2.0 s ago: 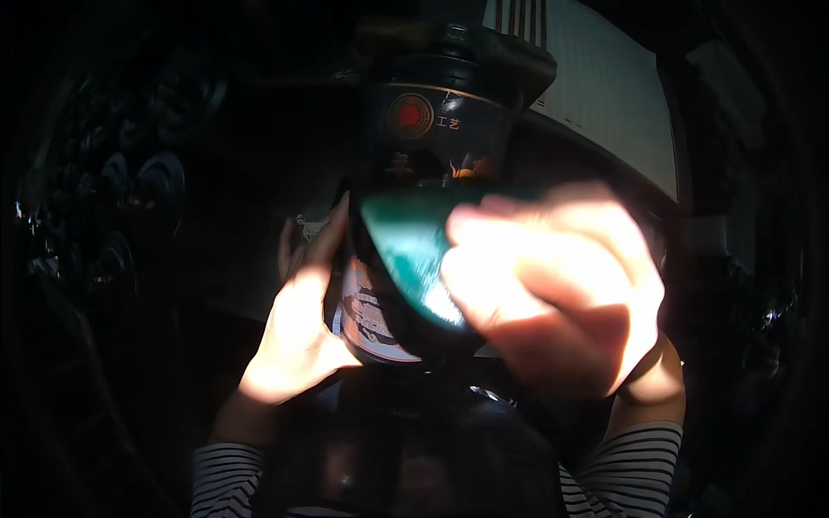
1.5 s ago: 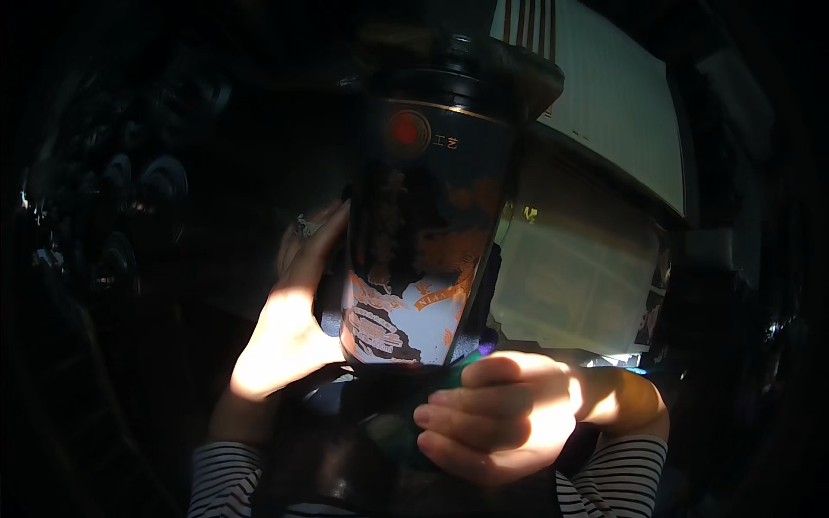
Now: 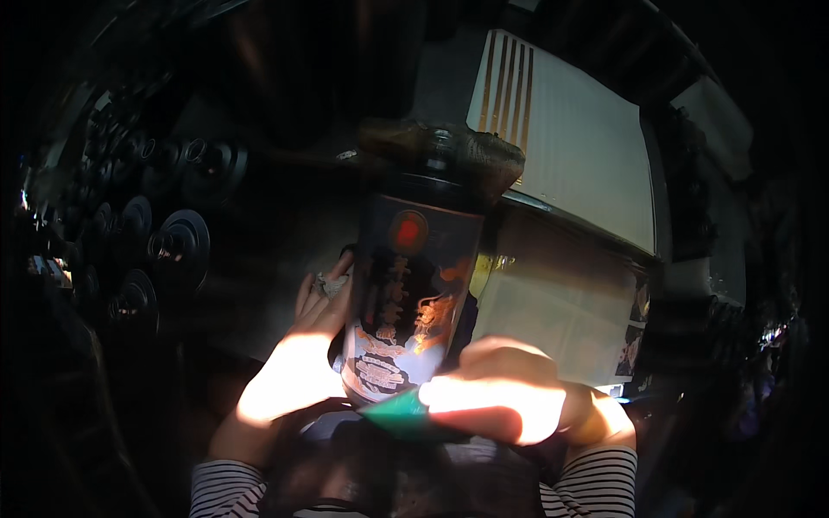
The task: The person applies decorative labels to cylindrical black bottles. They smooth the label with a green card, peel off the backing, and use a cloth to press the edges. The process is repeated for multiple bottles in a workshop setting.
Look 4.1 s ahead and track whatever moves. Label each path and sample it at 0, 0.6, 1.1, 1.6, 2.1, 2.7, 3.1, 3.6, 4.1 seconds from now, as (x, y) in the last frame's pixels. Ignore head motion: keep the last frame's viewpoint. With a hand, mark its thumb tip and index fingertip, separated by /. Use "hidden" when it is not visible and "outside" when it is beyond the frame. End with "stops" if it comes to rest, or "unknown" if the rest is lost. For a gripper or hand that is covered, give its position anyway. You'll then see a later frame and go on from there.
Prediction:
black bottle with decorative label: (408, 285) (414, 280) (420, 285) (420, 285) (420, 285) (420, 285) (420, 285) (420, 285) (411, 263)
green smoothing card: (402, 412) (351, 369) (580, 243) hidden hidden (574, 356) (510, 219) (486, 230) (467, 235)
gold decal strip: (528, 97) (528, 97) (528, 97) (553, 123) (574, 315) (472, 283) (452, 216) (444, 215) (443, 209)
left hand: (389, 378)/(363, 267) (347, 408)/(313, 308) (407, 428)/(375, 274) (560, 356)/(595, 326) (593, 441)/(592, 423) (395, 256)/(401, 260) (370, 152)/(355, 157) (347, 136)/(347, 107) (350, 222)/(379, 175)
right hand: (478, 358)/(481, 336) (381, 407)/(358, 392) (550, 199)/(559, 163) (575, 215)/(583, 193) (596, 469)/(616, 441) (515, 276)/(517, 260) (462, 171)/(475, 168) (440, 173)/(467, 173) (424, 181)/(455, 177)

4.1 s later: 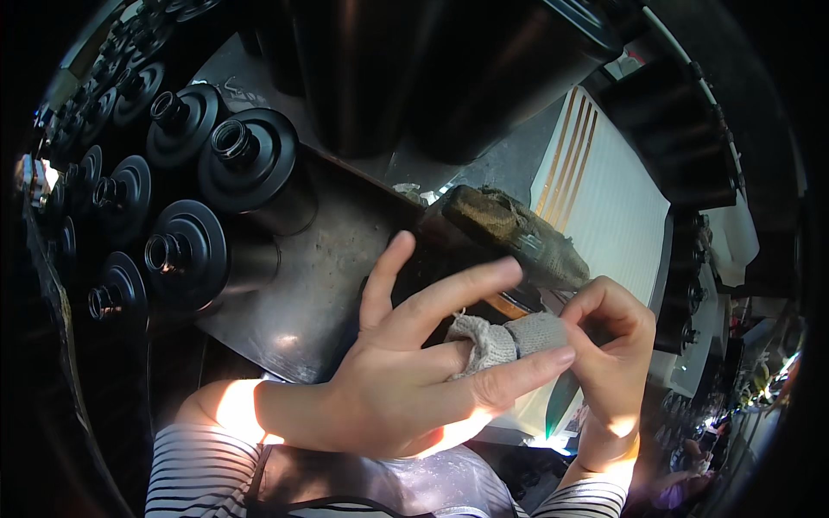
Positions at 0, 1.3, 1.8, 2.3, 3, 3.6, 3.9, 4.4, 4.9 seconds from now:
black bottle with decorative label: (447, 330) (471, 345) (468, 359) (473, 357) (453, 337) (458, 349) (453, 338) (459, 354) (453, 322)
green smoothing card: (561, 399) (604, 402) (605, 408) (604, 413) (597, 403) (600, 410) (592, 419) (601, 416) (567, 432)
gold decal strip: (508, 307) (550, 332) (525, 317) (529, 312) (487, 291) (556, 335) (485, 281) (539, 328) (485, 276)
left hand: (465, 363)/(513, 329) (540, 426)/(546, 345) (547, 440)/(537, 305) (578, 433)/(570, 316) (564, 425)/(587, 352) (566, 431)/(556, 348) (553, 428)/(593, 362) (534, 426)/(550, 339) (537, 416)/(577, 346)
right hand: (538, 329)/(562, 330) (593, 342)/(588, 341) (612, 331)/(589, 339) (600, 341)/(592, 342) (598, 335)/(590, 338) (593, 349)/(594, 345) (597, 349)/(590, 348) (598, 352)/(597, 349) (596, 335)/(580, 340)

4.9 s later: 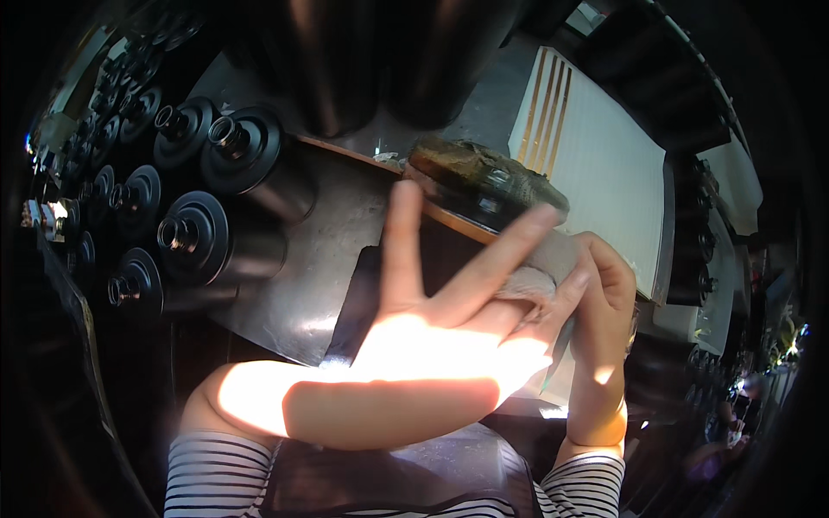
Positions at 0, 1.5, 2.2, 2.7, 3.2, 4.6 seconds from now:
black bottle with decorative label: (440, 278) (447, 309) (440, 309) (437, 311) (433, 323) (432, 296)
green smoothing card: (554, 366) (599, 330) hidden hidden hidden (582, 285)
gold decal strip: (460, 225) (524, 236) (527, 232) (548, 236) (514, 231) (477, 229)
left hand: (516, 349)/(539, 260) (498, 316)/(562, 224) (569, 242)/(553, 200) (573, 206)/(550, 201) (580, 218)/(560, 209) (512, 342)/(454, 191)
right hand: (564, 251)/(551, 262) (578, 232)/(580, 240) (547, 321)/(603, 234) (548, 297)/(579, 226) (551, 289)/(581, 216) (604, 279)/(628, 225)

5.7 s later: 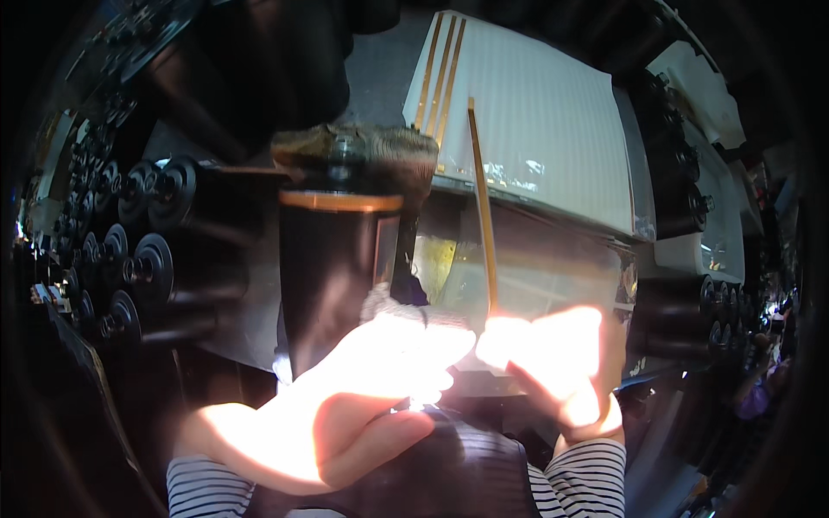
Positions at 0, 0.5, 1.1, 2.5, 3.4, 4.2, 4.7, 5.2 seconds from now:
black bottle with decorative label: (337, 272) (337, 272) (337, 272) (375, 325) (351, 297) (345, 288) (356, 280) (361, 284)
green smoothing card: hidden outside (348, 471) (348, 497) (357, 459) (378, 468) (385, 468) (404, 468)
gold decal strip: (341, 202) (341, 202) hidden (315, 251) (350, 198) hidden hidden hidden
gold decal strip: (486, 220) (384, 484) (346, 407) (348, 420) (329, 405) (328, 403) (344, 404) (343, 402)
left hand: (427, 417)/(454, 372) (336, 492)/(333, 488) (274, 415)/(259, 415) (307, 472)/(301, 469) (322, 435)/(318, 435) (331, 443)/(310, 445) (307, 416)/(278, 388) (373, 437)/(359, 426)
right hand: (491, 350)/(495, 323) (374, 506)/(377, 489) (332, 427)/(336, 426) (334, 458)/(347, 454) (338, 411)/(345, 412) (349, 415)/(353, 413) (351, 430)/(363, 426) (376, 419)/(373, 414)

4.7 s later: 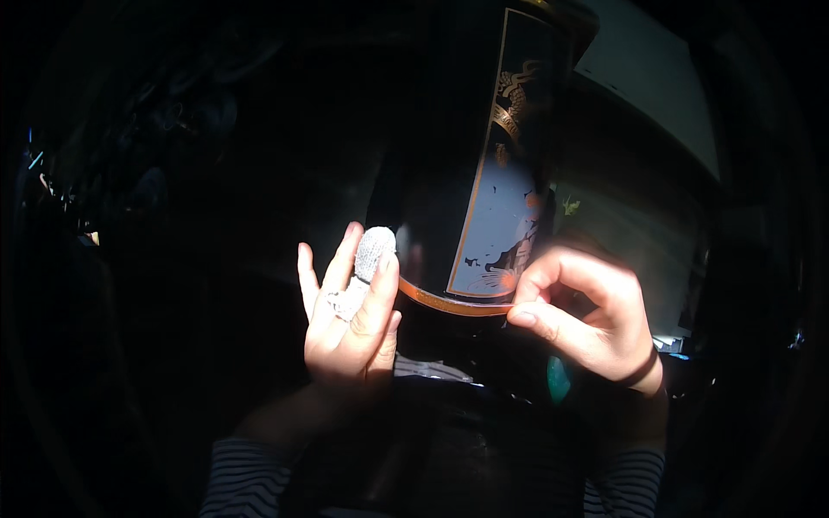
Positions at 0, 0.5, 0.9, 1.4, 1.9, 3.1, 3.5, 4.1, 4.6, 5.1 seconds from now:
black bottle with decorative label: (479, 155) (487, 159) (580, 193) (545, 176) (533, 185) (519, 176) (535, 188) (535, 190) (521, 195) (499, 187)
green smoothing card: (558, 376) (581, 375) (617, 336) (604, 367) (599, 374) (575, 381) (573, 381) (569, 381) (574, 385) (542, 391)
gold decal strip: (456, 307) (455, 304) (558, 319) (550, 313) (499, 325) (496, 316) (496, 327) (496, 319) (476, 326) (466, 322)
left hand: (418, 309)/(389, 248) (513, 343)/(537, 296) (508, 344)/(547, 316) (545, 319)/(560, 256) (528, 336)/(572, 335) (480, 319)/(427, 231) (505, 337)/(486, 223) (487, 341)/(458, 189) (508, 345)/(536, 323) (429, 315)/(403, 238)
right hand: (511, 313)/(528, 306) (547, 295)/(537, 292) (585, 305)/(584, 300) (574, 307)/(568, 301) (574, 311)/(564, 312) (545, 317)/(552, 310) (555, 353)/(569, 343) (547, 322)/(551, 313) (551, 318)/(545, 317) (516, 324)/(527, 322)

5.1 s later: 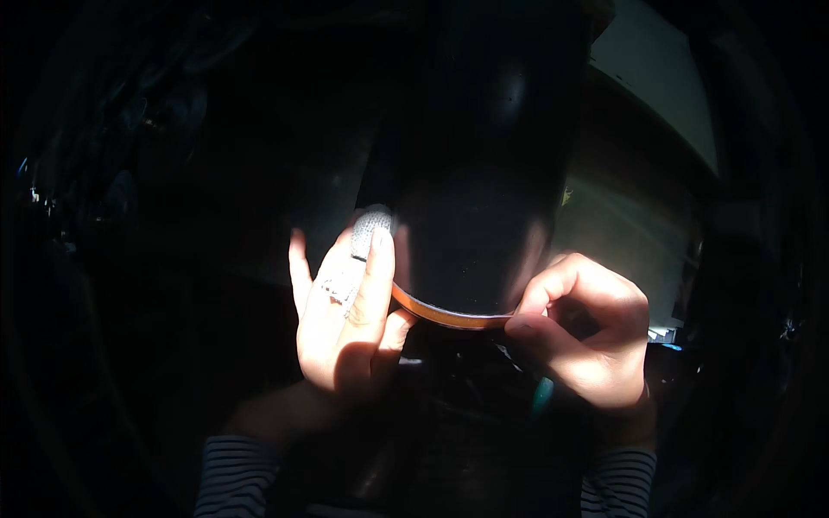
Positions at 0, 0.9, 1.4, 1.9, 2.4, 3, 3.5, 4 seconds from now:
black bottle with decorative label: (479, 162) (526, 132) (528, 123) (527, 120) (474, 116) (446, 131) (441, 150) (628, 127)
green smoothing card: (543, 395) hidden hidden hidden (638, 335) (522, 311) (503, 354) (733, 290)
gold decal strip: (451, 319) (484, 320) (495, 317) (502, 311) (462, 322) (436, 289) (427, 315) (564, 259)
left hand: (411, 312)/(374, 228) (549, 351)/(414, 129) (524, 324)/(444, 115) (535, 322)/(441, 104) (489, 309)/(376, 95) (466, 285)/(407, 118) (384, 349)/(348, 277) (487, 262)/(523, 208)
right hand: (509, 319)/(522, 316) (542, 334)/(533, 308) (539, 340)/(541, 304) (544, 335)/(538, 299) (671, 221)/(625, 213) (516, 301)/(538, 268) (483, 402)/(465, 415) (783, 259)/(759, 232)

